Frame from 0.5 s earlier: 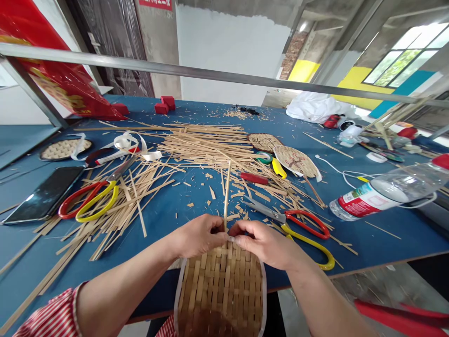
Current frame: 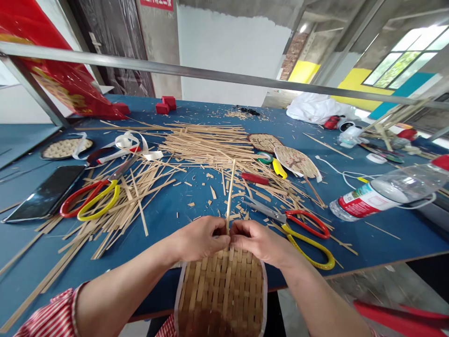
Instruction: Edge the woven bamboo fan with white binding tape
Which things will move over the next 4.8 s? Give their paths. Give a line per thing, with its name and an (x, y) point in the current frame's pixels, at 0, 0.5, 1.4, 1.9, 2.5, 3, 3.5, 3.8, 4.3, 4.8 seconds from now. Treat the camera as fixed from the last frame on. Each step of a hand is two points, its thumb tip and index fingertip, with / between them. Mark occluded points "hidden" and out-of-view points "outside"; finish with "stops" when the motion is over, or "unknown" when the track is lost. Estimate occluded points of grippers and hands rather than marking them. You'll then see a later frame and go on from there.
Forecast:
woven bamboo fan with white tape edging: (222, 286) (220, 281) (228, 283) (233, 288) (235, 288) (233, 289) (232, 288) (232, 289) (231, 288) (236, 290)
left hand: (225, 239)/(219, 243) (227, 239)/(219, 244) (227, 244)/(226, 246) (237, 248)/(239, 247) (236, 245)/(236, 251) (233, 243)/(235, 250) (232, 242)/(234, 249) (232, 242)/(229, 251) (232, 242)/(233, 251) (230, 246)/(232, 249)
right hand: (229, 238)/(233, 243) (229, 238)/(229, 244) (237, 239)/(241, 246) (244, 239)/(243, 247) (246, 240)/(247, 250) (246, 234)/(246, 247) (249, 241)/(240, 243) (239, 231)/(240, 245) (233, 234)/(237, 247) (240, 235)/(245, 247)

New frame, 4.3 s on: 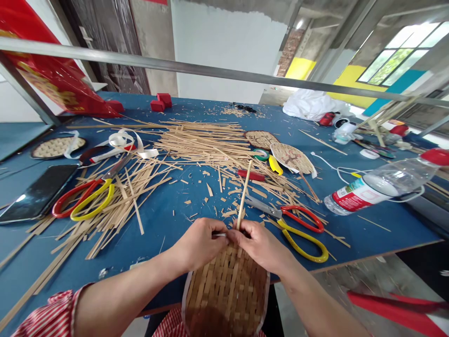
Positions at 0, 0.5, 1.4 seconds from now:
right hand: (228, 230)/(233, 243) (236, 232)/(241, 243) (240, 231)/(243, 242)

